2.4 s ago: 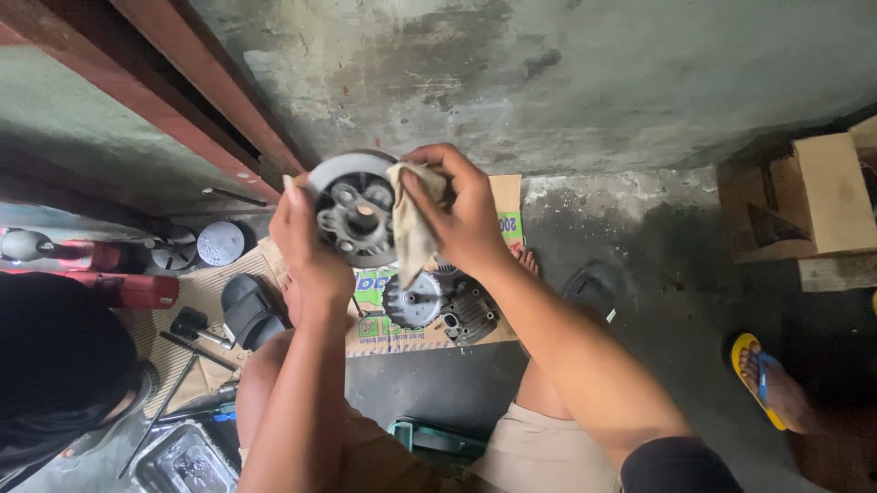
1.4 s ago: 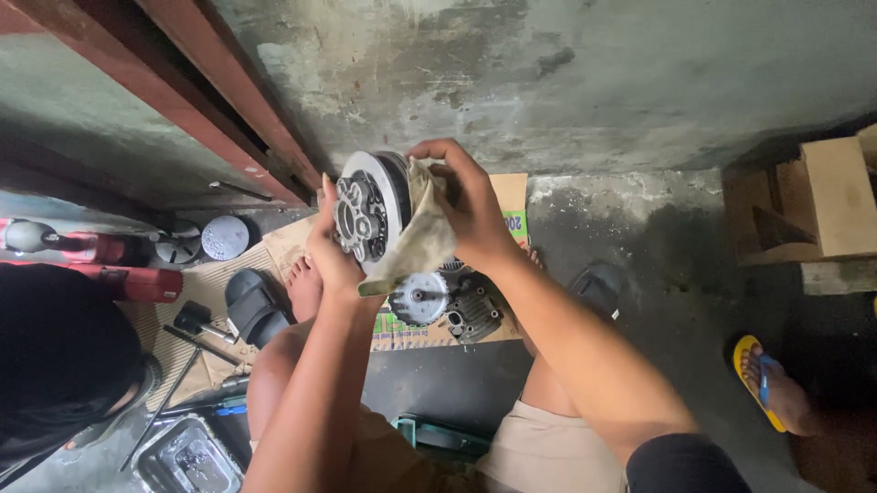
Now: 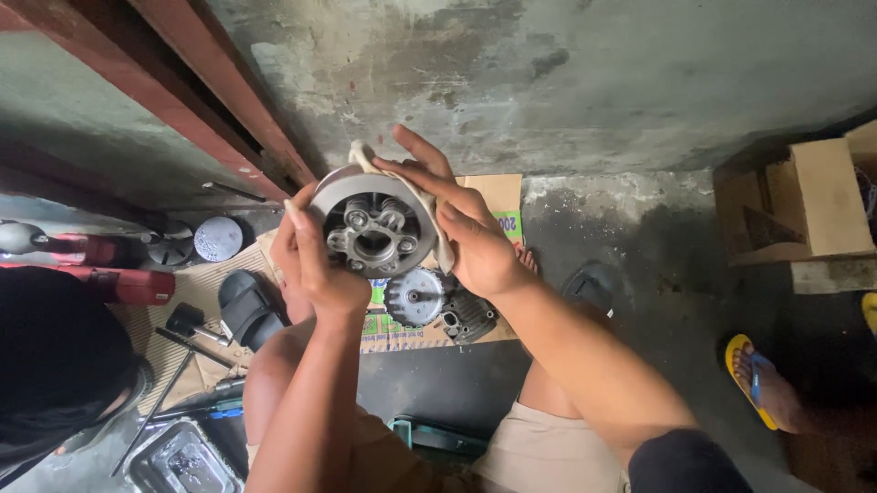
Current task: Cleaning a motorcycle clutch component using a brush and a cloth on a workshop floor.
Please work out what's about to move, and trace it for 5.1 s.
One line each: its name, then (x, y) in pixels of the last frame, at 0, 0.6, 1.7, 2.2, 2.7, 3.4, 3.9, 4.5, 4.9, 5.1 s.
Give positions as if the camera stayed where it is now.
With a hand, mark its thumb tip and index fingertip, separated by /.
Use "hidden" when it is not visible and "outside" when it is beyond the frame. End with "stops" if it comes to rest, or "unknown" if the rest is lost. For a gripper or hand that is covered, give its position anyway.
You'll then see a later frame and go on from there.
round metal clutch hub: (371, 223) (331, 213) (319, 206) (397, 169) (373, 201) (331, 210) (326, 212) (343, 212) (331, 213) (330, 205)
beige cleaning cloth: (425, 208) (383, 198) (369, 222) (449, 173) (372, 170) (319, 213) (324, 231) (332, 217) (348, 199) (349, 200)
left hand: (299, 213)/(338, 182) (257, 208)/(279, 196) (262, 230)/(294, 205) (322, 178)/(375, 178) (333, 184)/(334, 167) (254, 192)/(307, 165) (261, 205)/(315, 177) (282, 198)/(317, 175) (279, 201)/(305, 164) (277, 200)/(309, 167)
right hand: (439, 208)/(376, 159) (391, 234)/(366, 165) (339, 263)/(356, 177) (398, 202)/(428, 126) (390, 221)/(350, 197) (355, 270)/(327, 260) (390, 278)/(365, 261) (356, 275)/(330, 248) (371, 246)/(334, 220) (372, 253)/(335, 226)

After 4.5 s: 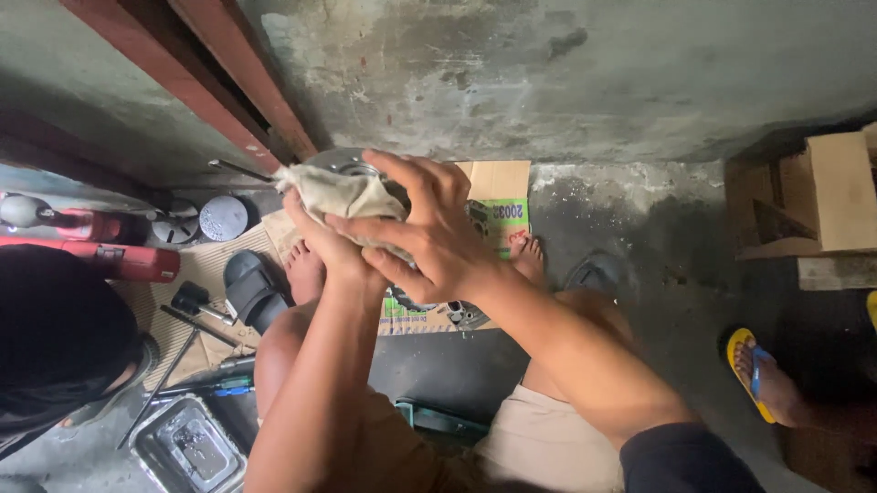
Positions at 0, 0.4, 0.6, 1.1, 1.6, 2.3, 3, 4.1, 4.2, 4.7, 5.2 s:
round metal clutch hub: (349, 189) (338, 189) (336, 181) (344, 180) (349, 175) (368, 179) (386, 175) (352, 184) (362, 194) (380, 204) (366, 164)
beige cleaning cloth: (338, 193) (356, 174) (357, 176) (368, 171) (379, 172) (392, 169) (430, 147) (399, 175) (398, 176) (400, 197) (406, 162)
left hand: (288, 172)/(325, 150) (285, 174)/(312, 137) (283, 173)/(317, 141) (308, 177)/(306, 138) (320, 176)/(301, 131) (374, 191)/(368, 134) (334, 132)/(351, 134) (294, 176)/(331, 153) (311, 185)/(348, 155) (330, 174)/(357, 136) (301, 149)/(374, 118)
right hand: (362, 253)/(336, 225) (377, 224)/(341, 196) (378, 231)/(341, 203) (386, 219)/(349, 191) (405, 210)/(365, 184) (389, 221)/(367, 168) (419, 175)/(405, 145) (378, 219)/(353, 170) (383, 223)/(350, 181) (404, 236)/(376, 178) (389, 202)/(383, 139)

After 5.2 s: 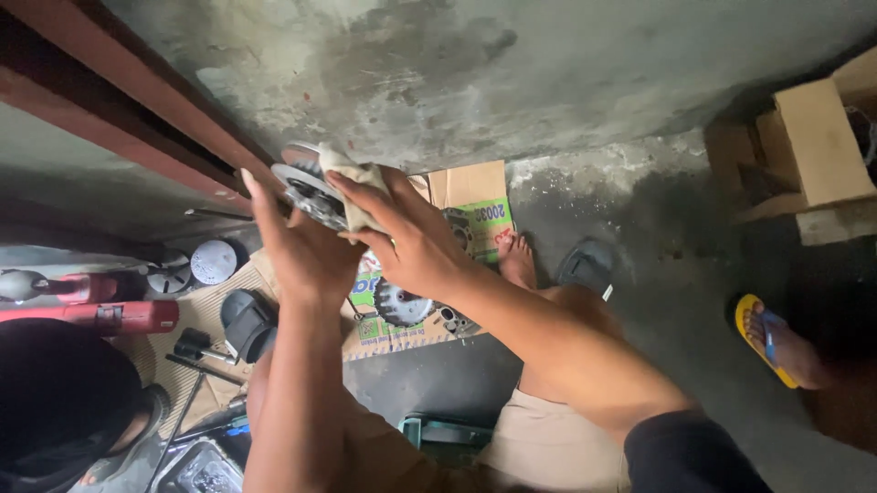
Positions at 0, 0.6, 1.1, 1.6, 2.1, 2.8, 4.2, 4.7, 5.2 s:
round metal clutch hub: (319, 192) (281, 219) (326, 228) (332, 231) (325, 230) (325, 233) (310, 227) (321, 231) (322, 205)
beige cleaning cloth: (356, 185) (339, 211) (353, 201) (354, 199) (357, 193) (354, 217) (339, 213) (358, 225) (373, 201)
left hand: (251, 186)/(326, 143) (203, 222)/(259, 183) (276, 238)/(313, 197) (274, 225)/(306, 209) (263, 228)/(302, 219) (262, 208)/(294, 200) (265, 202)/(287, 201) (263, 231)/(309, 199) (259, 175)/(324, 178)
right hand: (348, 226)/(326, 167) (332, 282)/(302, 219) (350, 258)/(315, 220) (385, 232)/(341, 231) (380, 239)/(333, 213) (360, 265)/(320, 224) (339, 269)/(306, 221) (361, 270)/(327, 224) (359, 243)/(350, 213)

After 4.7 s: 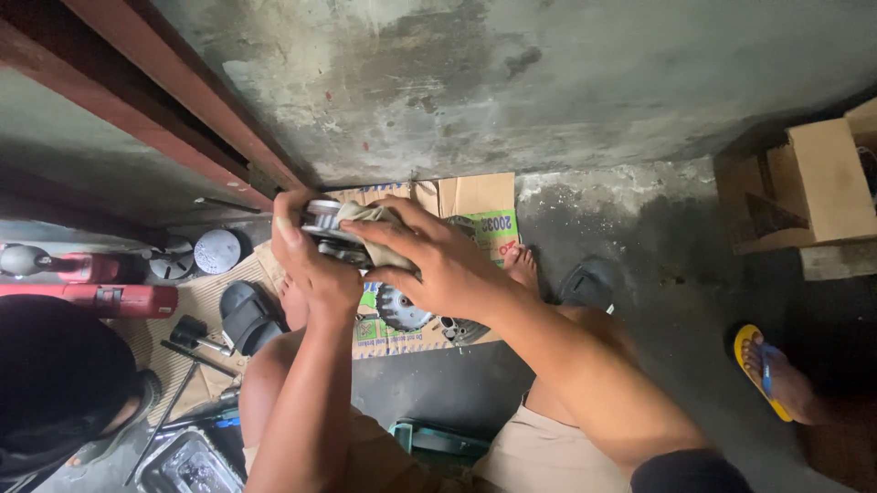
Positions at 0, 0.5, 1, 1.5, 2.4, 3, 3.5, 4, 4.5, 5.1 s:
round metal clutch hub: (340, 233) (340, 208) (323, 216) (346, 217) (352, 244) (352, 212) (384, 205) (373, 208) (320, 219) (301, 226)
beige cleaning cloth: (375, 229) (392, 206) (377, 212) (387, 206) (365, 215) (380, 192) (417, 191) (395, 193) (324, 202) (342, 220)
left hand: (285, 230)/(329, 200) (283, 176)/(342, 180) (269, 213)/(316, 189) (371, 222)/(343, 190) (321, 235)/(346, 209) (322, 186)/(347, 187) (342, 180)/(364, 170) (333, 194)/(349, 173) (267, 198)/(282, 182) (260, 215)/(275, 194)
right hand: (376, 273)/(347, 227) (376, 246)/(370, 217) (367, 276)/(348, 228) (379, 264)/(348, 221) (370, 264)/(331, 237) (374, 238)/(354, 195) (416, 244)/(407, 197) (405, 247)/(391, 199) (361, 259)/(332, 219) (367, 279)/(353, 240)

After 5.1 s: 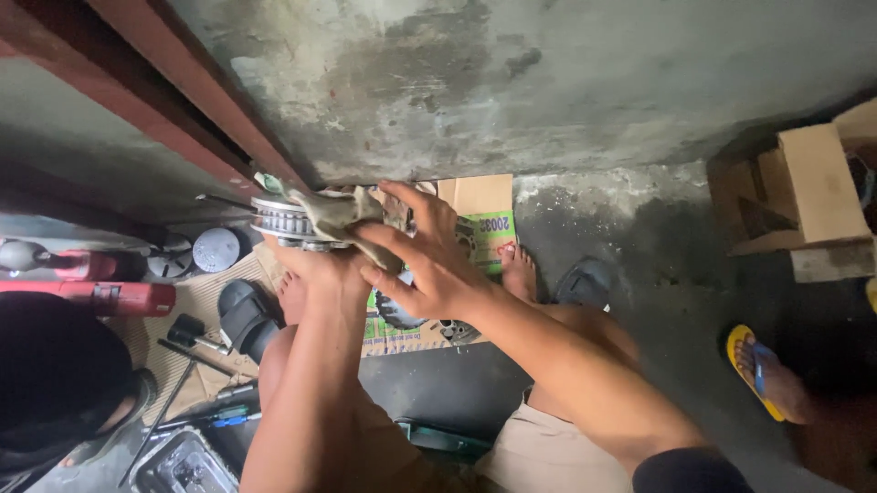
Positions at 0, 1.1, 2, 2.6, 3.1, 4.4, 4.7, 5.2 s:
round metal clutch hub: (302, 222) (342, 215) (350, 208) (384, 198) (336, 196) (343, 184) (379, 208) (423, 241)
beige cleaning cloth: (343, 215) (370, 196) (371, 182) (397, 171) (336, 194) (361, 176) (399, 200) (385, 220)
left hand: (262, 210)/(277, 190) (294, 193)/(331, 190) (309, 188)/(344, 167) (349, 167)/(377, 167) (273, 184)/(324, 165) (340, 177)/(331, 141) (362, 187)/(378, 173) (352, 201)/(392, 197)
right hand: (366, 274)/(353, 235) (380, 255)/(367, 199) (376, 233)/(374, 185) (399, 224)/(389, 175) (361, 246)/(343, 221) (363, 261)/(361, 208) (380, 233)/(379, 204) (452, 163)/(447, 199)

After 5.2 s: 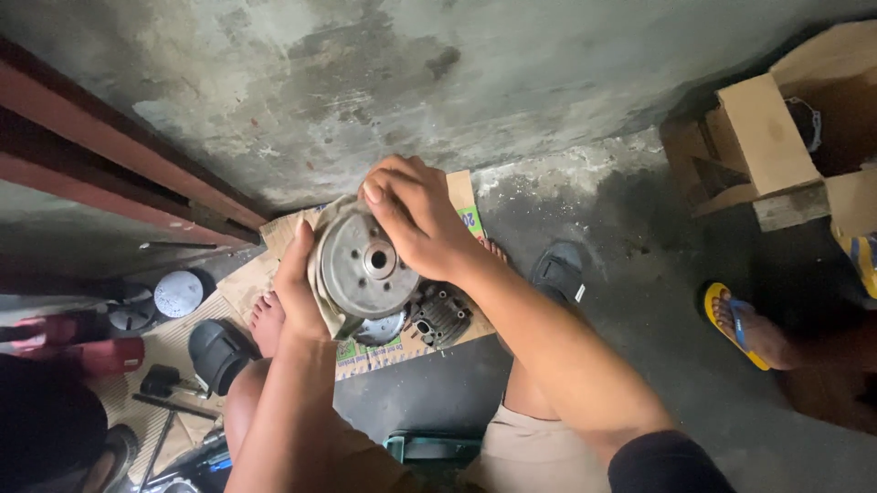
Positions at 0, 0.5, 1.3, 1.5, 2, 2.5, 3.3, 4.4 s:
round metal clutch hub: (369, 260) (343, 245) (350, 223) (345, 224) (402, 277) (387, 280) (363, 279) (296, 236)
beige cleaning cloth: (326, 246) (293, 292) (404, 198) (403, 197) (411, 192) (404, 194) (373, 263) (363, 207)
left hand: (295, 230)/(338, 218) (245, 237)/(315, 205) (266, 205)/(352, 188) (261, 209)/(337, 185) (377, 277)/(396, 225) (363, 293)/(389, 216) (394, 309)/(373, 233) (212, 240)/(269, 201)
right hand: (371, 183)/(378, 217) (376, 175)/(385, 208) (401, 175)/(394, 195) (398, 173)/(398, 192) (465, 125)/(438, 151) (433, 137)/(443, 163) (386, 225)/(377, 229) (372, 202)/(361, 192)

